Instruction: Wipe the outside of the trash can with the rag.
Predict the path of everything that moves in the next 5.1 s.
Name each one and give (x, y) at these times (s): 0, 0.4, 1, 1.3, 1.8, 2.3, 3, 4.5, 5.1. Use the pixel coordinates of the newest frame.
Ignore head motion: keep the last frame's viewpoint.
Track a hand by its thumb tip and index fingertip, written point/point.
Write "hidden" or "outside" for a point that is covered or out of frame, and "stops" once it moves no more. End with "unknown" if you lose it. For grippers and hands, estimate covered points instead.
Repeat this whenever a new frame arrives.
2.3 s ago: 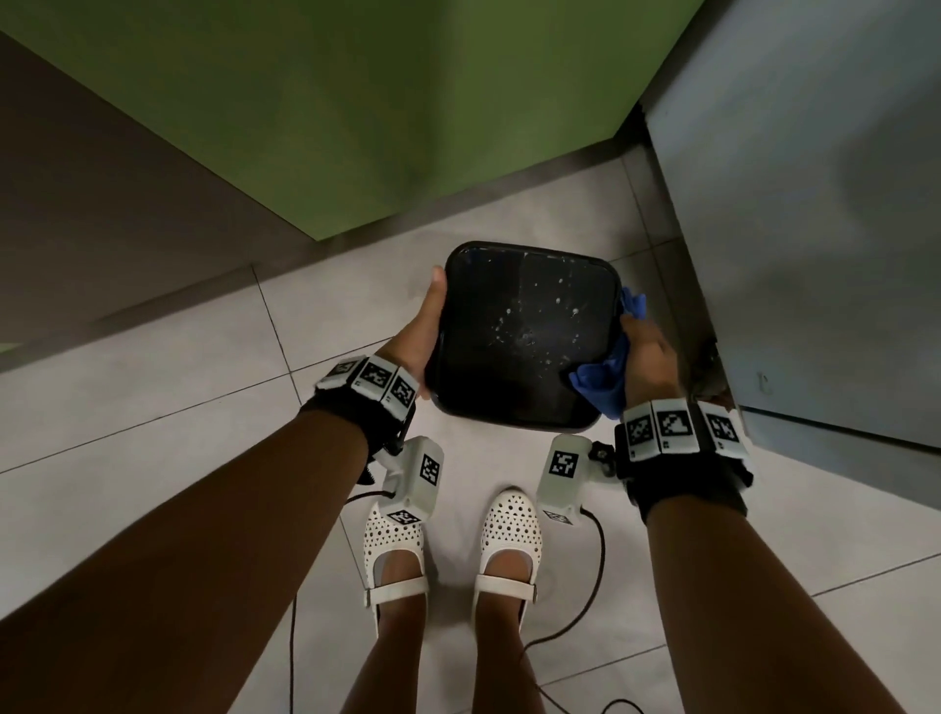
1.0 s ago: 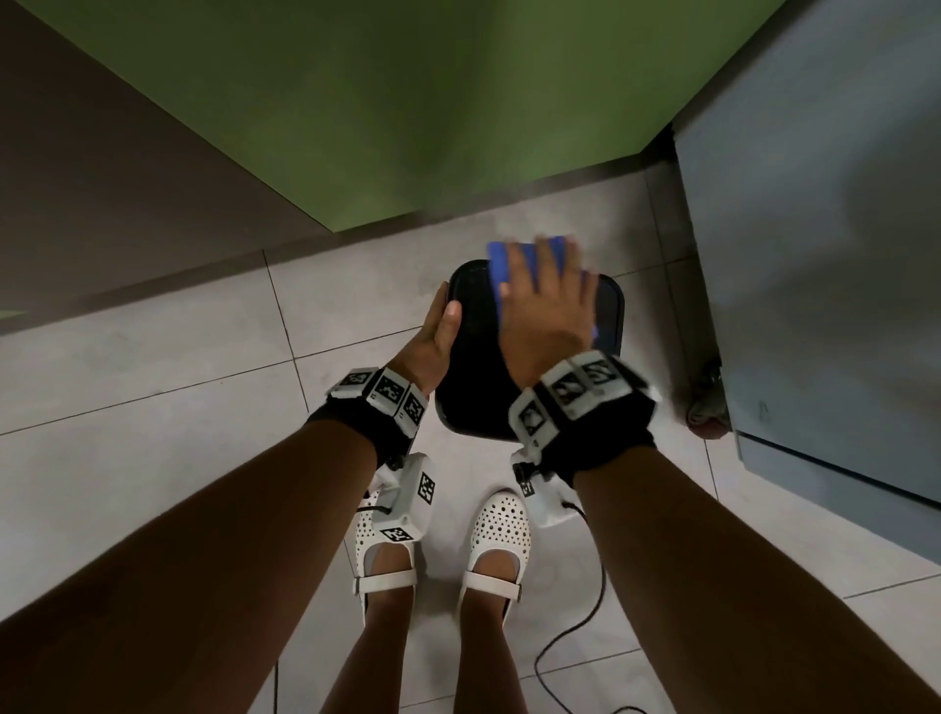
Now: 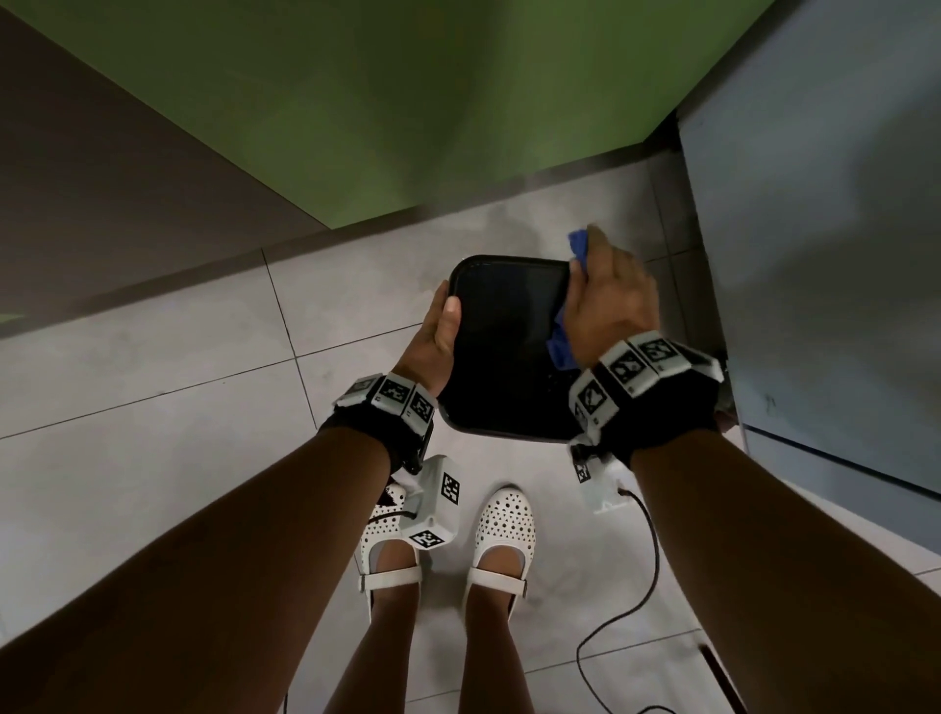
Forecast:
black plastic trash can: (526, 347) (528, 347) (498, 364) (497, 370) (502, 363) (511, 360) (496, 331) (510, 330) (488, 363)
blue rag: (568, 302) (511, 261) (502, 263) (483, 256) (513, 263) (562, 294) (523, 268) (577, 285) (465, 268)
left hand: (453, 291)/(450, 277) (455, 289)/(449, 277) (454, 282)/(420, 255) (467, 277)/(473, 268) (478, 282)/(483, 265) (477, 281)/(481, 263) (413, 310)/(396, 294) (456, 259)/(455, 261) (444, 260)/(443, 253)
right hand: (573, 263)/(586, 238) (501, 283)/(507, 244) (496, 261)/(498, 234) (491, 267)/(495, 256) (513, 276)/(523, 269) (558, 306)/(572, 293) (525, 229)/(530, 209) (576, 291)/(590, 281) (478, 279)/(470, 250)

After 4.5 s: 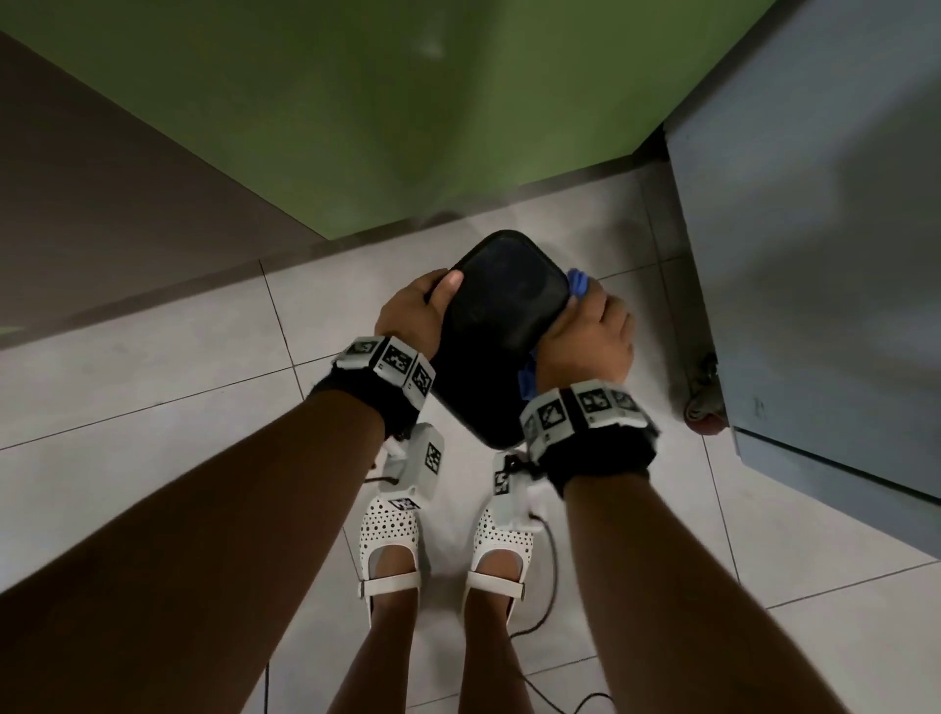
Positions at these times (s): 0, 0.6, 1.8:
black plastic trash can: (506, 339) (485, 371) (503, 356)
blue rag: (570, 294) (462, 279) (588, 364)
right hand: (570, 301)/(584, 291) (474, 289)/(467, 261) (586, 360)/(616, 355)

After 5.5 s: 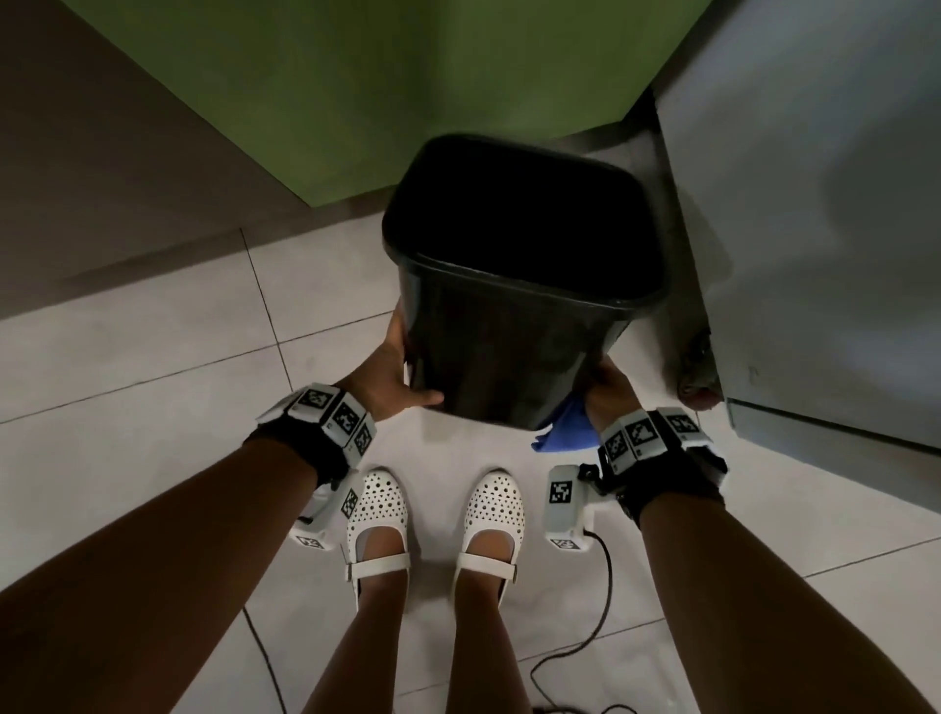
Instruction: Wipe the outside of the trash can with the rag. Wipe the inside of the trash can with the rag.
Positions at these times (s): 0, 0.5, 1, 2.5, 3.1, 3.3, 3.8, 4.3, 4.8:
black plastic trash can: (518, 280) (500, 288) (494, 358) (483, 367) (493, 371) (499, 370) (512, 380) (503, 382) (518, 384)
blue rag: (568, 430) (552, 430) (614, 431) (477, 240) (541, 249) (455, 251) (501, 257) (509, 273) (494, 234)
left hand: (443, 398)/(414, 299) (424, 404)/(416, 390) (366, 410)/(377, 383) (441, 229)/(439, 265) (442, 248)/(435, 269) (439, 252)/(434, 276) (437, 294)/(437, 286) (455, 282)/(463, 269) (459, 284)/(466, 267)
right hand: (575, 352)/(549, 368) (585, 375)/(577, 386) (620, 378)/(598, 373) (469, 242)/(483, 236) (520, 253)/(532, 274) (449, 262)/(464, 257) (502, 230)/(514, 229) (514, 255)/(530, 255) (498, 241)/(508, 244)

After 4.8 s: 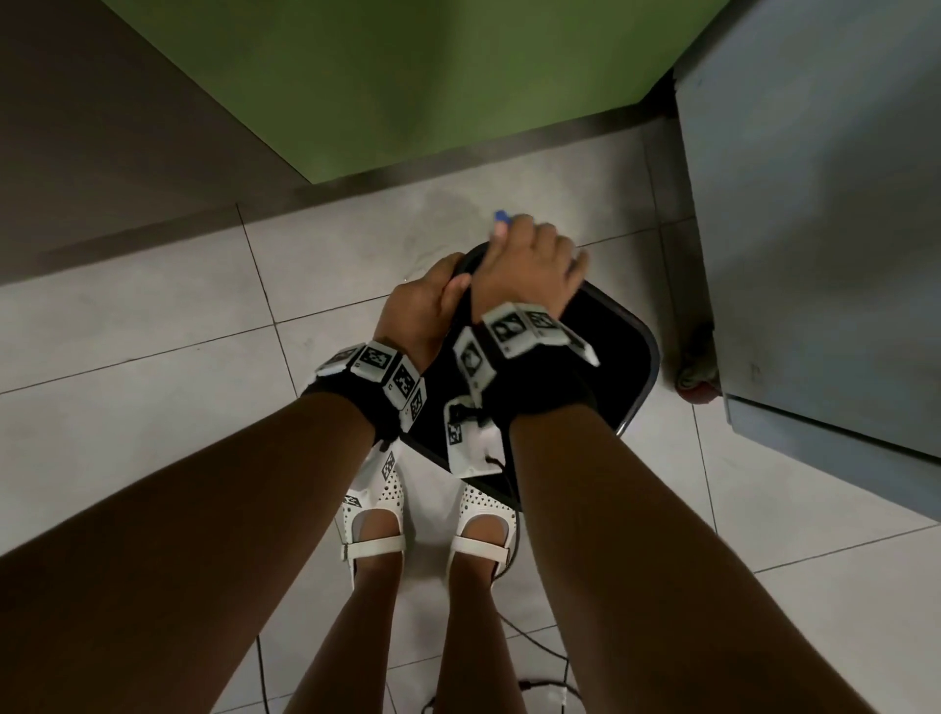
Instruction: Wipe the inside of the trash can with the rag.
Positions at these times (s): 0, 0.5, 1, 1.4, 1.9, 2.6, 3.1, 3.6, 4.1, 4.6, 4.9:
black plastic trash can: (522, 375) (524, 370) (497, 365) (500, 363) (505, 366) (493, 338) (487, 343) (492, 346) (513, 349) (477, 336) (491, 336)
blue rag: (503, 219) (607, 290) (464, 239) (514, 240) (490, 235) (503, 239) (504, 232) (484, 203) (587, 299) (477, 210) (525, 239)
left hand: (466, 271)/(473, 253) (457, 281)/(460, 278) (458, 256)/(458, 240) (461, 259)/(464, 259) (459, 262)/(463, 258) (438, 234)/(428, 194) (446, 232)/(435, 239) (442, 240)/(439, 248) (433, 259)/(430, 259) (455, 222)/(451, 224) (443, 223)/(442, 233)
right hand: (508, 228)/(517, 230) (613, 278)/(613, 306) (467, 222)/(474, 212) (523, 227)/(542, 226) (501, 218)/(507, 194) (508, 212)/(510, 199) (516, 224)/(533, 196) (494, 203)/(502, 184) (592, 304)/(621, 292) (490, 231)/(491, 183) (542, 222)/(558, 200)

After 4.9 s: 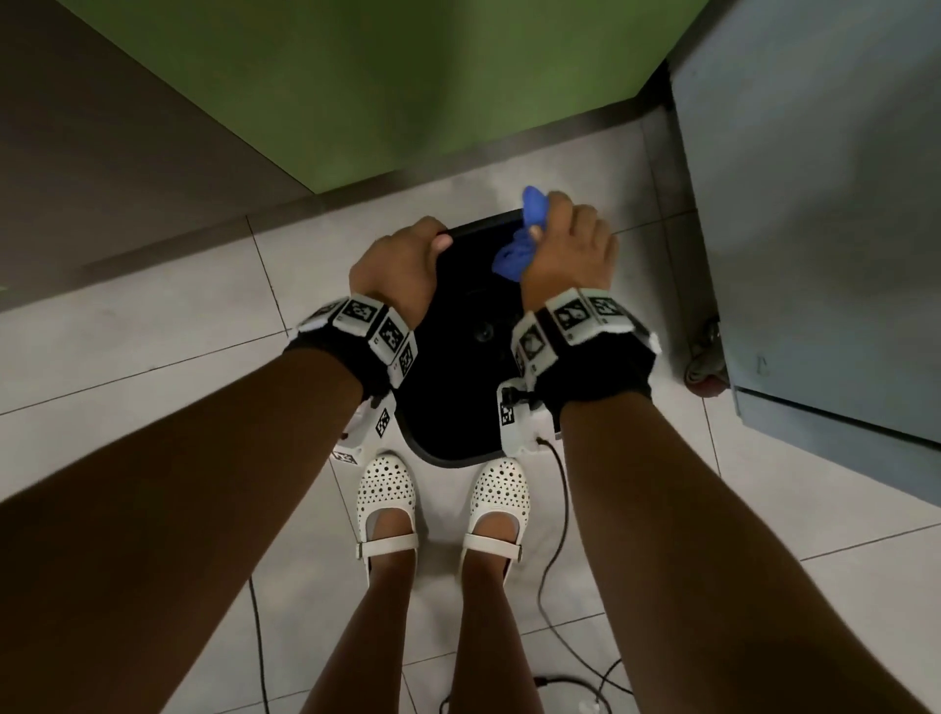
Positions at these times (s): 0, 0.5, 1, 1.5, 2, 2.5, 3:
black plastic trash can: (493, 336) (503, 344) (528, 348) (518, 341) (510, 334) (483, 332) (490, 329)
blue rag: (522, 238) (485, 219) (591, 296) (461, 214) (571, 260) (485, 218) (527, 198)
left hand: (441, 227)/(441, 236) (472, 222)/(464, 228) (466, 230)/(460, 239) (441, 233)/(438, 241) (425, 237)/(418, 200) (464, 215)/(463, 218) (463, 207)/(468, 210)
right hand: (537, 221)/(554, 198) (492, 236)/(504, 181) (609, 315)/(630, 279) (470, 236)/(477, 194) (571, 271)/(598, 233) (487, 234)/(498, 190) (527, 218)/(552, 190)

